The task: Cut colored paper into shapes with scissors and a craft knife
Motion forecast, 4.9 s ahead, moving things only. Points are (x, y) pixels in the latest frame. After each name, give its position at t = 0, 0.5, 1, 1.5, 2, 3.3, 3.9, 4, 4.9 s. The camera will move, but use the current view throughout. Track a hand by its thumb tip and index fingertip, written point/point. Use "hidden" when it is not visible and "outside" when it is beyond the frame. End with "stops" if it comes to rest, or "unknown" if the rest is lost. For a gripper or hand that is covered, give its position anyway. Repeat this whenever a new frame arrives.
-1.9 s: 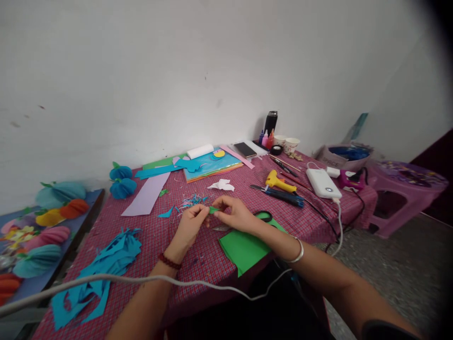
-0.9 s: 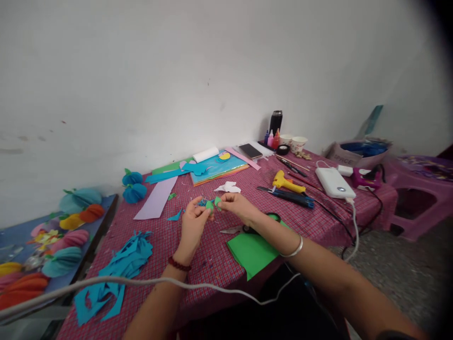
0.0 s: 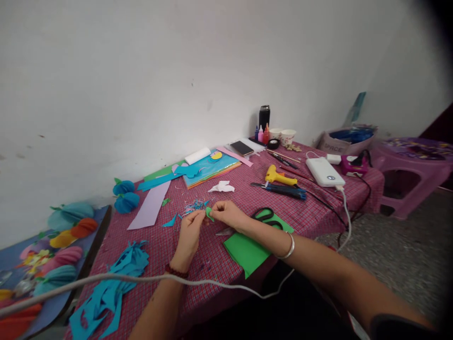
small green paper leaf: (209, 212) (207, 213) (207, 218) (202, 212) (192, 211) (185, 212) (186, 211) (190, 210) (195, 210)
black-handled scissors: (256, 219) (256, 219) (256, 219) (243, 229) (246, 223) (207, 222) (207, 222) (209, 222) (251, 191)
left hand: (205, 213)/(209, 217) (204, 212)/(205, 220) (209, 219)/(207, 223) (199, 217)/(201, 224) (189, 213)/(190, 219) (186, 213)/(187, 214) (188, 212)/(188, 215) (188, 212)/(188, 215) (193, 211)/(195, 214)
right hand: (207, 214)/(216, 217) (209, 209)/(213, 214) (209, 222)/(215, 225) (238, 223)/(233, 221) (267, 225)/(253, 220) (208, 232)/(210, 232) (208, 234)/(213, 234) (210, 230)/(214, 230) (255, 242)/(240, 230)

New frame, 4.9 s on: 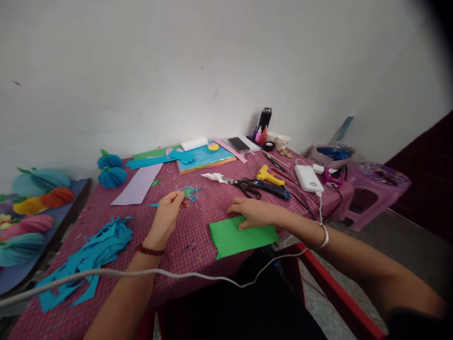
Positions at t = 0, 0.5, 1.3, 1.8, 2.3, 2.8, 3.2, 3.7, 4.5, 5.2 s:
small green paper leaf: (187, 193) (188, 200) hidden hidden hidden hidden (220, 207) stops
folded green paper sheet: (242, 235) (213, 210) (223, 192) (218, 193) (217, 197) (217, 200) (214, 198) (212, 206) stops
red and black pencil: (285, 178) (285, 178) (285, 178) (285, 178) (285, 178) (286, 168) (241, 176) (241, 188) stops
left hand: (186, 192)/(187, 196) (189, 195)/(185, 205) (222, 200)/(219, 206) (215, 200)/(216, 196) unknown
right hand: (240, 229)/(228, 217) (212, 198)/(210, 200) (232, 196)/(231, 200) (229, 207)/(229, 209) (255, 176)/(252, 180) (288, 171)/(291, 174) (228, 180)/(226, 186) (227, 191)/(228, 193) stops

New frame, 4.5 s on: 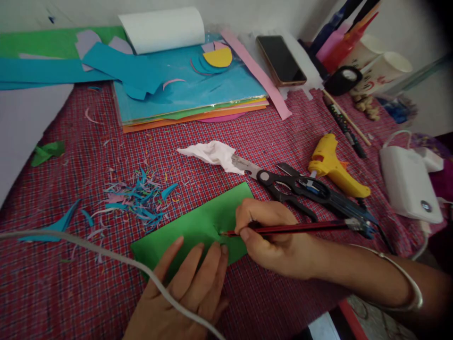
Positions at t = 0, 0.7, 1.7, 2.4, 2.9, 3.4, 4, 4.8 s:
red and black pencil: (290, 228) (295, 231) (289, 223) (296, 224) (293, 229) (296, 217) (281, 228) (283, 229)
left hand: (224, 288)/(229, 259) (224, 292)/(228, 262) (226, 285)/(229, 258) (225, 287)/(228, 258) (221, 284)/(225, 254) (223, 278)/(226, 254) stops
right hand: (245, 229)/(248, 241) (245, 238)/(254, 250) (246, 225)/(250, 237) (255, 230)/(259, 242) (252, 235)/(256, 248) (256, 227)/(263, 241) (241, 231)/(245, 240) (244, 234)/(245, 243)

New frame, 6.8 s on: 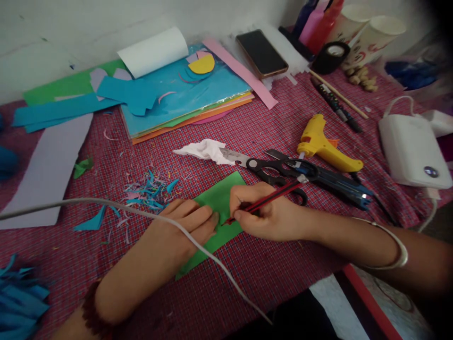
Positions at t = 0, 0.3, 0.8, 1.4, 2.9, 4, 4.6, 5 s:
folded green paper sheet: (211, 220) (211, 219) (205, 219) stops
red and black pencil: (266, 199) (265, 203) (265, 203) (259, 199) (266, 205) (266, 202) (262, 203) (257, 207)
left hand: (211, 230)/(215, 228) (209, 226)/(219, 223) (194, 244)/(205, 243) (194, 244)/(215, 229) (199, 237)/(210, 230) stops
right hand: (240, 213)/(245, 221) (238, 215)/(243, 223) (237, 215)/(241, 223) (226, 208)/(229, 216) (235, 218)/(239, 224) (237, 213)/(238, 219) (230, 212)/(231, 220) (226, 214)/(226, 220)

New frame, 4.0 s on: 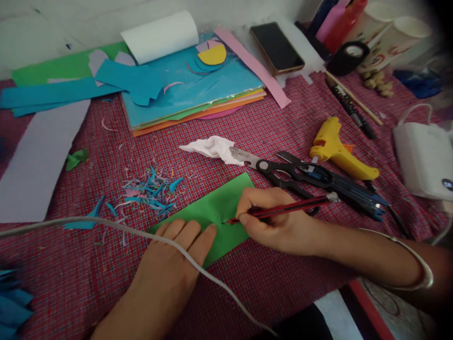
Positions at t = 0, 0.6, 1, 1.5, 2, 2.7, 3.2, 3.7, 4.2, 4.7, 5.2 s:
folded green paper sheet: (207, 220) (206, 220) (207, 220) (207, 220) (206, 220) (207, 221) (207, 222) (207, 222) (206, 222) (210, 220) (218, 225)
red and black pencil: (280, 209) (276, 210) (270, 213) (276, 208) (271, 209) (279, 212) (280, 212) (277, 214) (277, 214) (281, 189) (282, 180)
left hand: (202, 240)/(216, 233) (201, 244)/(216, 232) (200, 243)/(215, 232) (199, 244)/(215, 233) (200, 244)/(215, 232) (205, 249)/(215, 232) (204, 245)/(213, 233) (203, 244)/(214, 233) (202, 245)/(214, 233) (203, 242)/(213, 233) (209, 220)/(218, 219)
right hand: (247, 218)/(249, 226) (240, 217)/(240, 226) (234, 219)/(235, 226) (240, 215)/(244, 226) (234, 215)/(236, 224) (245, 221)/(247, 229) (244, 221)/(246, 230) (241, 222)/(244, 230) (239, 222)/(242, 229) (243, 199)/(248, 209) (248, 186)/(253, 196)

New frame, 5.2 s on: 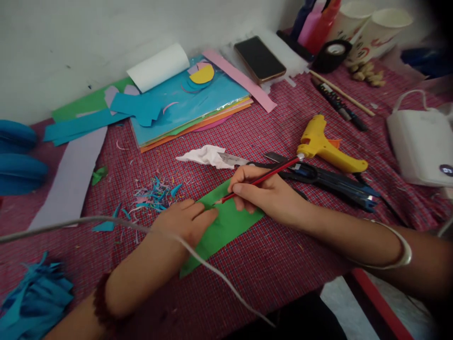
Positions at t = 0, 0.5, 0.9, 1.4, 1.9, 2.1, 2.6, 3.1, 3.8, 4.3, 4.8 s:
folded green paper sheet: (214, 224) (226, 216) (214, 217) (207, 218) stops
red and black pencil: (260, 179) (271, 171) (275, 175) (269, 197) (268, 198) (270, 199) (266, 197) (273, 191) (272, 199) (272, 199) (272, 194)
left hand: (205, 220)/(215, 218) (219, 214)/(225, 217) (214, 239)/(224, 228) (212, 247)/(228, 232) stops
right hand: (231, 187)/(236, 195) (239, 176)/(243, 184) (242, 188)/(245, 194) (241, 210)/(235, 214) (243, 216)/(244, 223) (242, 216)/(243, 223) (234, 209)/(235, 215) (243, 212)/(246, 219) (245, 222)/(247, 227) (243, 216)/(246, 223) (242, 212)/(244, 218)

